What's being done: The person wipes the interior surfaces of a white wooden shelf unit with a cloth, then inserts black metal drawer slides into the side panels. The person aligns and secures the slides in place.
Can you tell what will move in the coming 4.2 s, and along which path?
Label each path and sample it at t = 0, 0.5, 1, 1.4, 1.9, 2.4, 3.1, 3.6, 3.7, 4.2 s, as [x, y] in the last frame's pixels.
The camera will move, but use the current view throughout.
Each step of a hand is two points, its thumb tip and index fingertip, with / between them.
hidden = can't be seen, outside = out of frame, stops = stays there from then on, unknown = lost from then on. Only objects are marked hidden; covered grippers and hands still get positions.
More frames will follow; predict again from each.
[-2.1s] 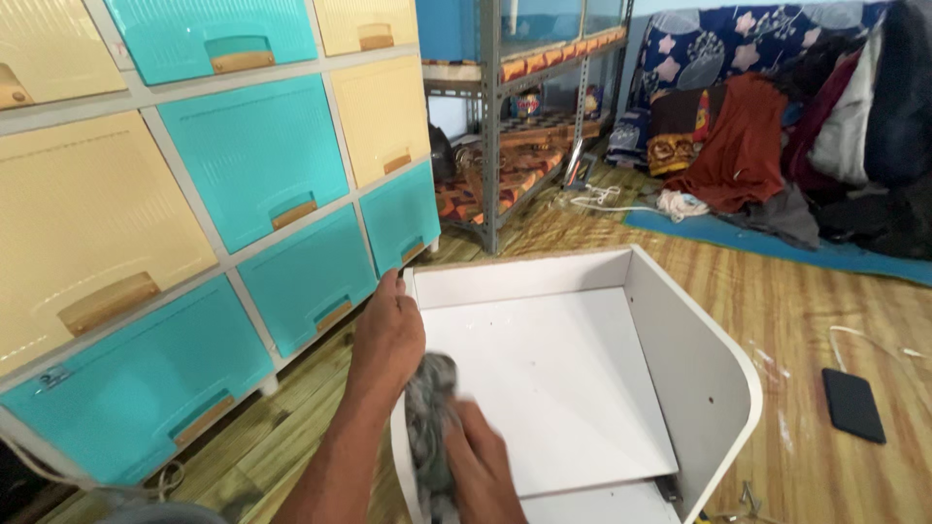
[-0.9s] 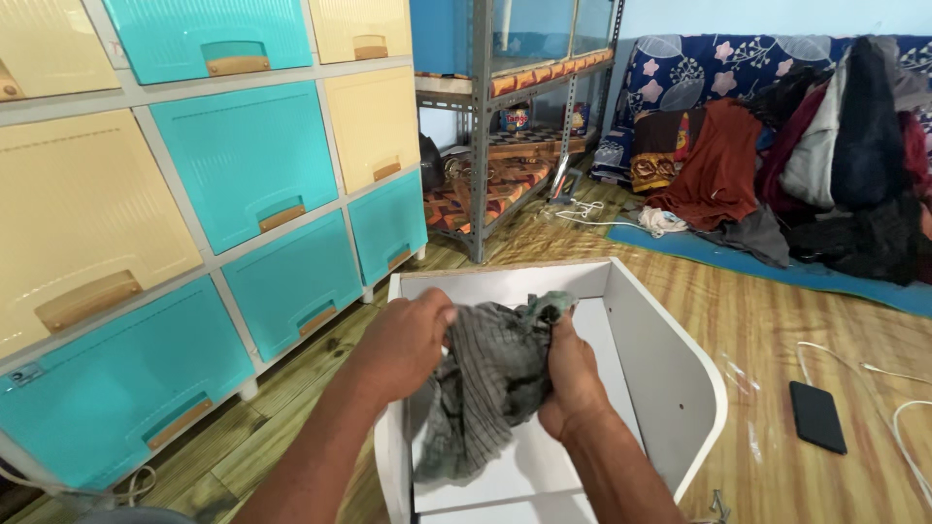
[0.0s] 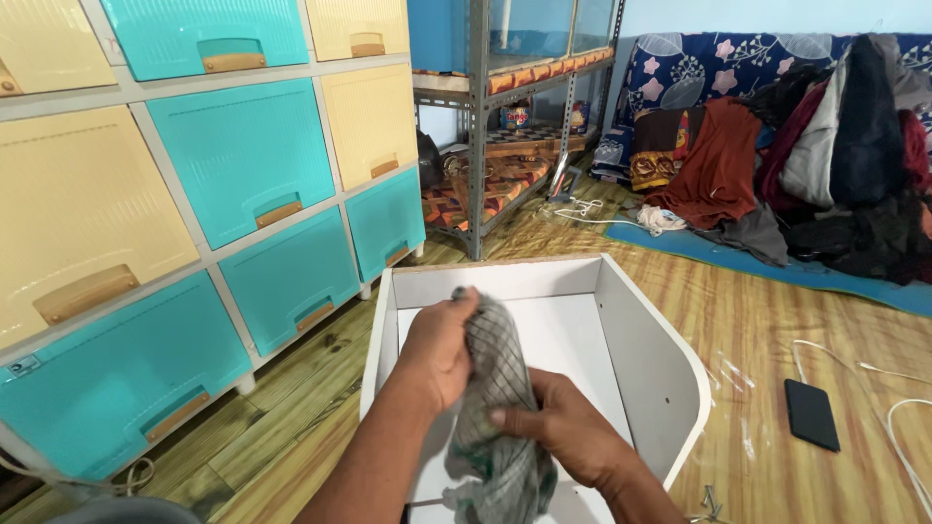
grey striped cloth: [498, 408] [531, 367] [415, 389] [450, 350] [466, 375] [540, 389] [500, 337] [525, 355] [575, 341] [610, 319]
white shelf board: [546, 357] [546, 357] [546, 357] [546, 357] [512, 391] [508, 394] [492, 391] [503, 394] [509, 392] [511, 398]
left hand: [471, 280]/[490, 297] [517, 353]/[511, 368] [420, 295]/[421, 284] [477, 405]/[468, 387] [532, 500]/[535, 497] [497, 457]/[536, 456] [503, 463]/[518, 464] [512, 463]/[519, 463] [513, 458]/[521, 456] [513, 451]/[524, 451]
right hand: [497, 417]/[488, 397] [532, 317]/[558, 329] [398, 393]/[411, 354] [465, 353]/[470, 329] [486, 395]/[474, 373] [553, 425]/[541, 403] [497, 369]/[484, 363] [539, 381]/[527, 355] [562, 370]/[556, 315] [624, 370]/[625, 336]

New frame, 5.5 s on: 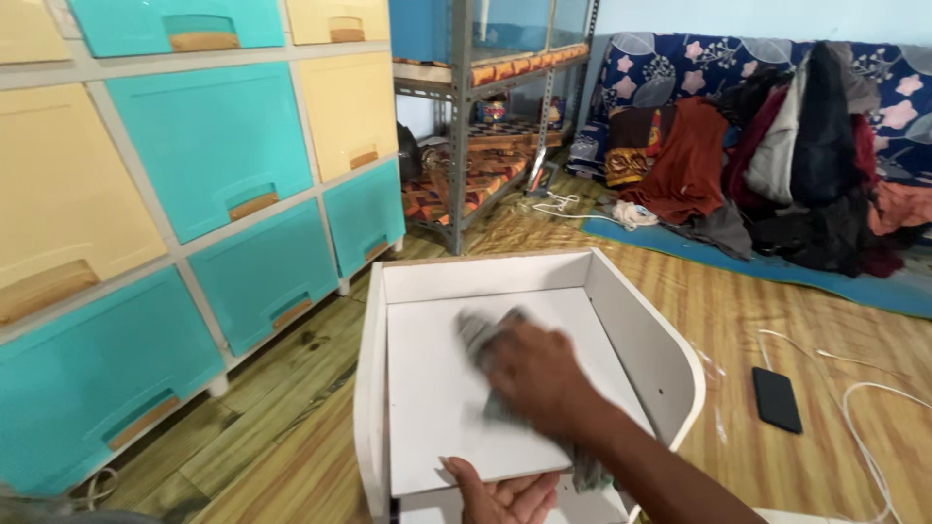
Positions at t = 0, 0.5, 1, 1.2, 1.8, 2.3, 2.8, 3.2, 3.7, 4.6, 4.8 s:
grey striped cloth: [489, 354] [461, 406] [434, 411] [491, 372] [433, 447] [395, 410] [486, 395] [522, 404] [525, 413] [452, 308] [504, 341]
white shelf board: [488, 386] [510, 362] [512, 363] [510, 369] [517, 369] [516, 360] [519, 358] [514, 360] [519, 359] [497, 361] [482, 373]
left hand: [449, 457]/[515, 458] [450, 451]/[495, 458] [448, 451]/[483, 440] [461, 452]/[501, 449] [528, 501]/[523, 473] [522, 488]/[511, 449] [491, 484]/[475, 431] [491, 489]/[472, 423] [471, 478]/[453, 387] [430, 468]/[399, 368] [436, 463]/[401, 366]
right hand: [485, 408]/[486, 372] [480, 425]/[484, 428] [460, 437]/[454, 424] [482, 364]/[486, 357] [409, 395]/[399, 378] [376, 344]/[378, 319] [485, 389]/[485, 367] [541, 468]/[527, 417] [545, 473]/[535, 433] [468, 305]/[456, 293] [513, 319]/[503, 307]

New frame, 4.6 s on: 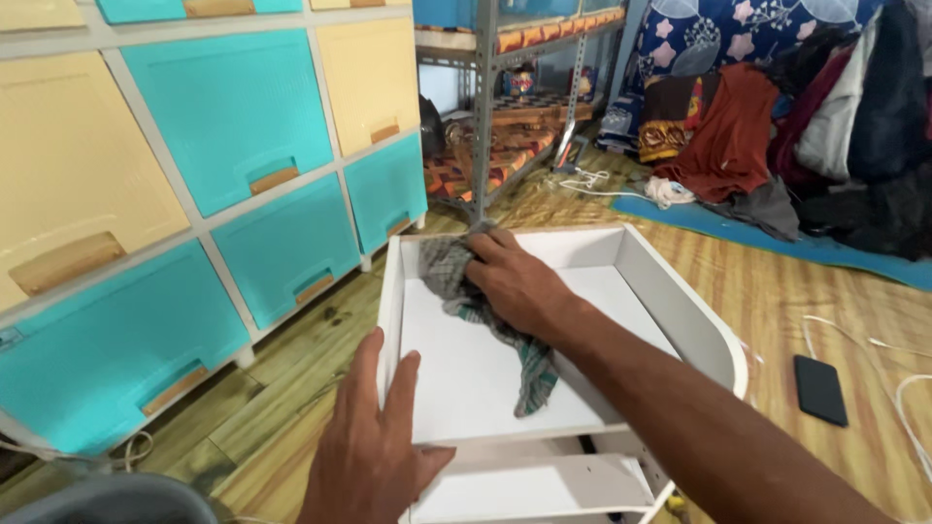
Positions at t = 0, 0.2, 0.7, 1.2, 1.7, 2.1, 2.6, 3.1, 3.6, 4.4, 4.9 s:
grey striped cloth: [469, 291] [525, 328] [545, 482] [417, 518] [457, 481] hidden hidden hidden [483, 476] [602, 461] [572, 460]
white shelf board: [517, 349] [500, 362] [546, 349] stops
left hand: [445, 459]/[413, 356] [451, 454]/[414, 354] [454, 451]/[414, 359] [468, 422]/[415, 353] [470, 421]/[416, 355] [472, 418]/[415, 347] [475, 421]/[414, 346] [466, 437]/[410, 350] [486, 458]/[418, 351] [487, 462]/[413, 356] [490, 454]/[414, 352]
right hand: [486, 288]/[473, 276] [534, 303]/[524, 290] [582, 501]/[555, 438] [429, 386]/[419, 367] [443, 374]/[427, 368] [424, 411]/[427, 388] [448, 357]/[417, 351] [418, 420]/[420, 394] [525, 400]/[499, 393] [633, 408]/[602, 389] [613, 387]/[584, 376]

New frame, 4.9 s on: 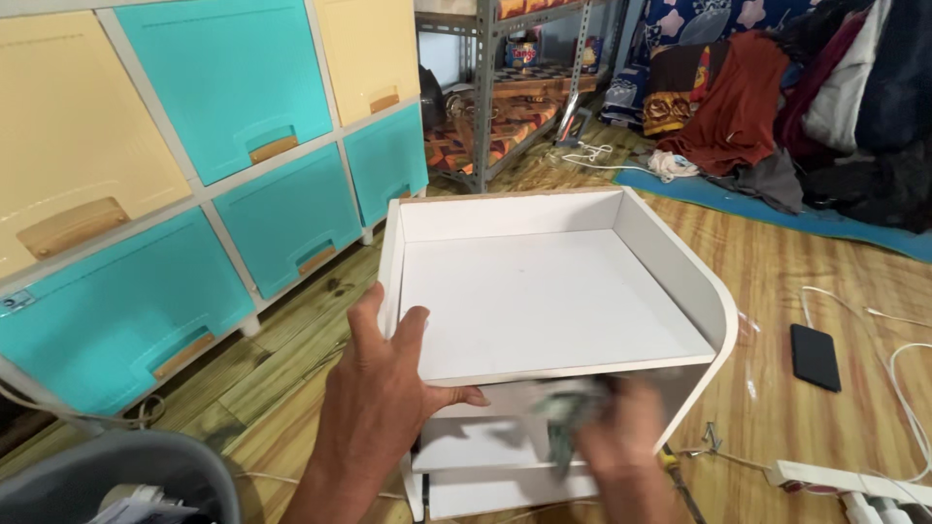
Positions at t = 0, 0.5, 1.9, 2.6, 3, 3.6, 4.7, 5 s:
grey striped cloth: [568, 412] [534, 397] [474, 521] [494, 519] [494, 519] [494, 519] [494, 519] outside
white shelf board: [539, 298] [532, 303] [557, 310] [553, 312] [550, 317] [550, 308] stops
left hand: [487, 404]/[413, 306] [488, 409]/[416, 299] [494, 411]/[429, 313] [486, 409]/[408, 310] [466, 414]/[433, 332] [449, 393]/[406, 329] [456, 381]/[409, 321] [455, 376]/[405, 321]
right hand: [611, 347]/[582, 337] [595, 327]/[570, 318] [483, 514]/[491, 470] [514, 435]/[497, 439] [535, 477]/[545, 502] [638, 405]/[645, 406] [577, 463]/[587, 462] [509, 469]/[504, 482]

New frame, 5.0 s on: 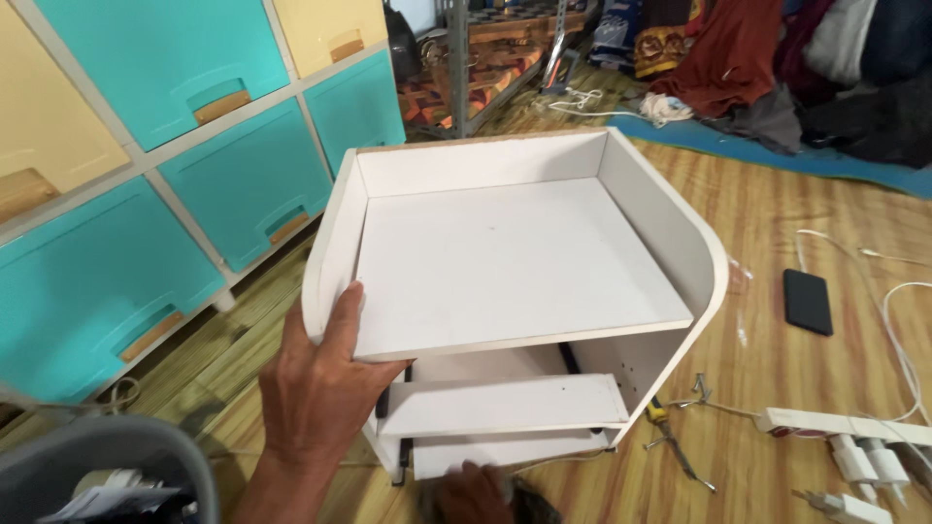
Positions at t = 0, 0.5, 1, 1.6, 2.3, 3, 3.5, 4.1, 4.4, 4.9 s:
white shelf board: [510, 261] [509, 259] [514, 262] [516, 258] [507, 267] [491, 284] stops
black drawer slide: hidden hidden hidden hidden hidden [500, 438] [589, 353] [712, 361] [701, 393] [902, 335]
left hand: [415, 346]/[353, 288] [412, 339]/[355, 287] [415, 343]/[354, 288] [417, 344]/[344, 278] [486, 344]/[502, 302] [467, 292]/[464, 295] [537, 294]/[534, 295] [626, 362]/[606, 336] [611, 371]/[592, 358] [731, 314]/[699, 297]
right hand: [490, 434]/[486, 446] [505, 437]/[490, 445] [498, 457]/[500, 462] [481, 362]/[491, 342] [500, 382]/[510, 363] [527, 432]/[536, 439] [548, 284]/[546, 321] [628, 314]/[604, 336] [640, 371]/[623, 360] [749, 332]/[726, 320]

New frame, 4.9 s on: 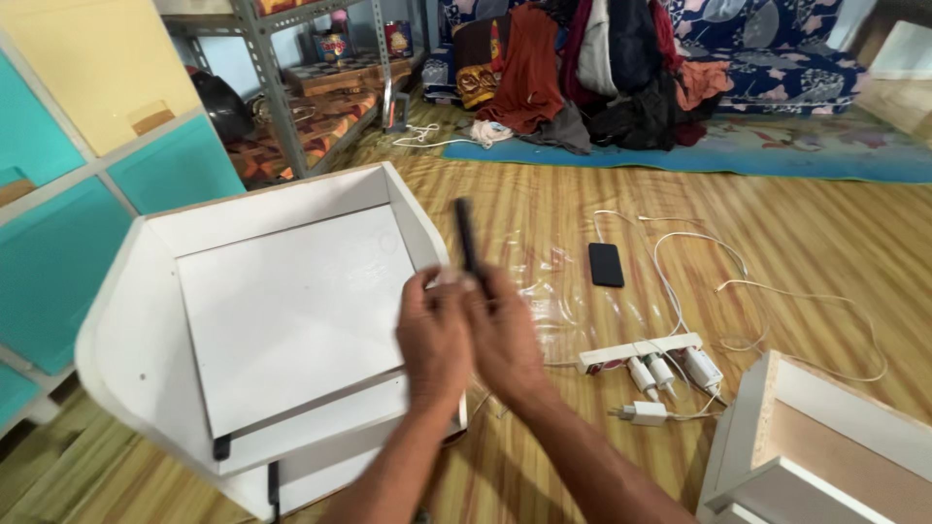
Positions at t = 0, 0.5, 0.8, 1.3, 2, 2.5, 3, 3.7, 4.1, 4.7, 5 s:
grey striped cloth: [382, 518] [382, 518] [382, 518] [382, 518] outside [381, 467] [342, 381] [342, 307] [331, 318] [324, 339] [322, 312]
black drawer slide: [470, 259] [557, 377] [541, 390] [531, 412] stops
left hand: [451, 277]/[444, 271] [561, 387]/[532, 376] [548, 402]/[531, 407] [468, 411]/[473, 416] [377, 466]/[368, 468] [342, 390]/[374, 403] [312, 356]/[344, 345] [305, 372]/[343, 387] [299, 322]/[329, 314] [280, 317]/[317, 330] [309, 327]/[340, 357]
right hand: [467, 287]/[463, 284] [557, 403]/[561, 405] [546, 415]/[551, 406] [471, 430]/[474, 420] [384, 518]/[386, 509] [379, 402]/[368, 386] [341, 375]/[345, 346] [372, 266]/[364, 238] [362, 265]/[348, 284] [318, 323]/[319, 316] [316, 303]/[342, 266]

